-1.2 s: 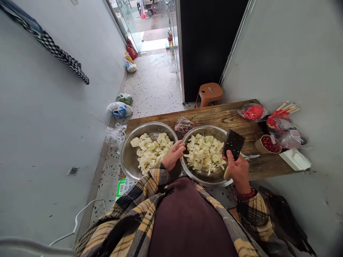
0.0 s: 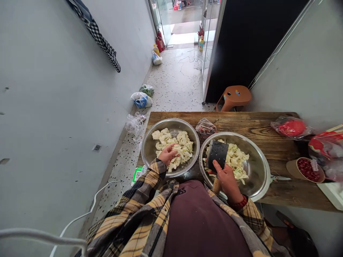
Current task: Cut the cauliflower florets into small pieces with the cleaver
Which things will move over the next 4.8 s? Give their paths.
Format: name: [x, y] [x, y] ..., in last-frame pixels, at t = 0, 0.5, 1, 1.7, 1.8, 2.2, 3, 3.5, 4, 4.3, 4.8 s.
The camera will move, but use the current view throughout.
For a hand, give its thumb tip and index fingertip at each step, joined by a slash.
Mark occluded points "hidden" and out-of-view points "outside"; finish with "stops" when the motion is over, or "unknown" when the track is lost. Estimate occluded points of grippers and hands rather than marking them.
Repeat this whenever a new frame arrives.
cleaver with wooden handle: [218, 158] [206, 155] [204, 154] [194, 159] [194, 159] [193, 156] [199, 149] [204, 155] [206, 157] [206, 158] [207, 155]
small cauliflower floret: [176, 149] [182, 151] [183, 155] [186, 157] [185, 158] [184, 158] [180, 156] [187, 155] [189, 156] [189, 157] [192, 155]
left hand: [178, 151]/[178, 145] [186, 153]/[182, 146] [187, 160]/[188, 147] [191, 160]/[188, 160] [191, 161]/[188, 161] [188, 160]/[187, 161] [182, 159]/[181, 152] [189, 158]/[187, 149] [190, 160]/[190, 150] [191, 162]/[192, 153] [193, 163]/[191, 148]
right hand: [214, 161]/[210, 161] [203, 159]/[200, 160] [202, 161]/[203, 168] [195, 164]/[189, 154] [194, 164]/[187, 154] [191, 161]/[187, 157] [195, 154]/[197, 159] [200, 160]/[203, 170] [202, 162]/[206, 174] [201, 163]/[205, 172] [202, 161]/[206, 170]

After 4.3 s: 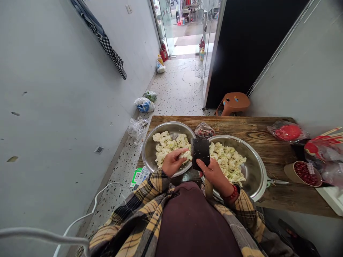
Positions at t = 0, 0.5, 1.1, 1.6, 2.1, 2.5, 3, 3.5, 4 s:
cleaver with wooden handle: [201, 156] [203, 153] [201, 153] [198, 155] [207, 157] [210, 161] [207, 153] [223, 149] [221, 148]
left hand: [188, 159]/[189, 151] [189, 160]/[188, 147] [192, 160]/[194, 153] [195, 163]/[192, 151] [194, 159]/[193, 151] [192, 158]/[191, 149] [196, 161]/[193, 151] [190, 159]/[190, 152] [182, 155]/[185, 149]
right hand: [197, 160]/[200, 169] [198, 158]/[201, 167] [198, 159]/[197, 157] [198, 160]/[198, 160] [205, 162]/[202, 164] [209, 164]/[207, 169] [200, 159]/[202, 152] [210, 154]/[210, 158] [209, 153]/[208, 157]

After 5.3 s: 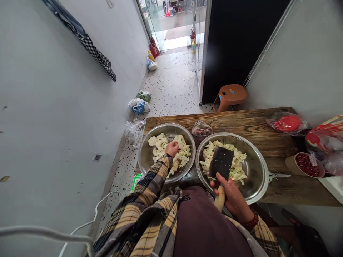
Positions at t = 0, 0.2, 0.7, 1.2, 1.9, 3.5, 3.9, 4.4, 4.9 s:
cleaver with wooden handle: [221, 167] [225, 167] [220, 164] [215, 168] [193, 160] [168, 150] [170, 150] [173, 144] [173, 150]
large cauliflower chunk: [179, 141] [179, 141] [177, 141] [178, 141] [170, 136] [163, 150] [165, 151] [167, 150] [160, 150]
left hand: [179, 146]/[179, 143] [179, 144]/[180, 139] [175, 145]/[176, 146] [178, 146]/[179, 141] [166, 140]/[167, 137] [157, 157]/[160, 153] [160, 156]/[162, 153] [163, 155]/[163, 151] [158, 157]/[159, 153]
right hand: [216, 174]/[217, 178] [219, 172]/[221, 177] [215, 170]/[217, 175] [209, 174]/[212, 178] [187, 164]/[196, 156] [164, 158]/[172, 148] [165, 157]/[169, 158] [169, 154]/[170, 160] [173, 149]/[173, 153]

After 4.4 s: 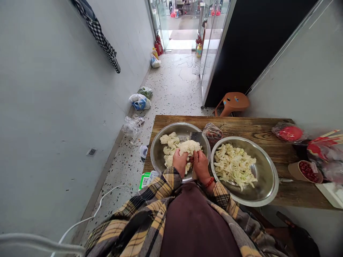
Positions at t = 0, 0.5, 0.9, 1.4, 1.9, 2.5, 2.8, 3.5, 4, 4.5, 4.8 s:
cleaver with wooden handle: [198, 141] [195, 148] [190, 147] [187, 156] [191, 156] [191, 144] [191, 143] [190, 157] [195, 143] [193, 141] [199, 143]
large cauliflower chunk: [189, 148] [182, 147] [182, 150] [192, 151] [193, 149] [186, 153] [188, 152] [183, 150] [184, 150] [188, 150] [185, 151]
left hand: [189, 152]/[187, 148] [183, 153]/[182, 149] [182, 156]/[180, 149] [185, 159]/[183, 149] [182, 157]/[180, 150] [190, 159]/[188, 152] [187, 159]/[186, 153] [184, 156]/[182, 145] [185, 154]/[183, 143] [188, 158]/[186, 146] [184, 158]/[182, 144]
right hand: [194, 152]/[194, 157] [197, 147]/[195, 152] [189, 152]/[188, 158] [192, 153]/[186, 156] [197, 151]/[192, 156] [190, 157]/[192, 160] [193, 152]/[191, 158] [192, 151]/[187, 159] [191, 155]/[189, 152] [197, 150]/[194, 156] [199, 148]/[197, 148]

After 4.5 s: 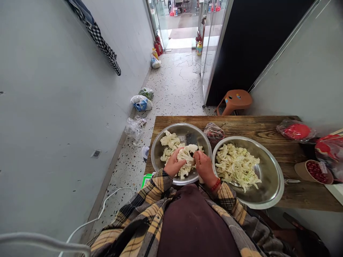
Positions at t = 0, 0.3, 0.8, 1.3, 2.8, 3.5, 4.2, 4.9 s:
cleaver with wooden handle: [192, 143] [199, 145] [188, 143] [192, 145] [186, 155] [197, 157] [202, 173] [203, 159]
large cauliflower chunk: [187, 153] [184, 154] [186, 155] [184, 155] [193, 153] [205, 148] [199, 155] [183, 157]
left hand: [187, 161]/[185, 148] [183, 161]/[181, 147] [187, 164]/[186, 148] [187, 159]/[186, 150] [195, 160]/[193, 163] [179, 155]/[179, 150] [196, 161]/[202, 148] [191, 161]/[187, 156]
right hand: [196, 153]/[193, 158] [198, 150]/[196, 150] [189, 155]/[190, 160] [194, 152]/[192, 158] [196, 158]/[194, 166] [209, 153]/[206, 161] [204, 163]/[200, 169] [206, 166]/[200, 160]

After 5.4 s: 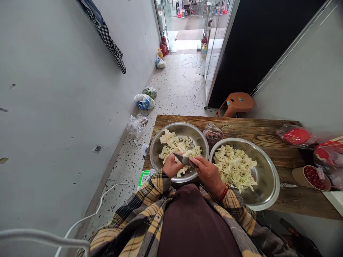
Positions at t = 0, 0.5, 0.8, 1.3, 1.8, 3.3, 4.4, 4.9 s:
cleaver with wooden handle: [185, 161] [209, 149] [209, 150] [203, 156] [218, 158] [257, 164] [246, 165] [252, 163]
large cauliflower chunk: [181, 158] [184, 155] [186, 152] [188, 155] [202, 152] [229, 160] [231, 160] [233, 162]
left hand: [188, 163]/[185, 159] [189, 161]/[188, 152] [186, 156]/[184, 143] [191, 158]/[191, 150] [206, 160]/[205, 149] [232, 165]/[228, 153] [238, 166]/[235, 156] [237, 166]/[235, 158]
right hand: [198, 166]/[189, 159] [209, 157]/[208, 161] [209, 157]/[208, 164] [207, 167]/[206, 175] [218, 168]/[217, 175] [257, 171]/[253, 175] [247, 172]/[241, 175] [250, 168]/[243, 172]

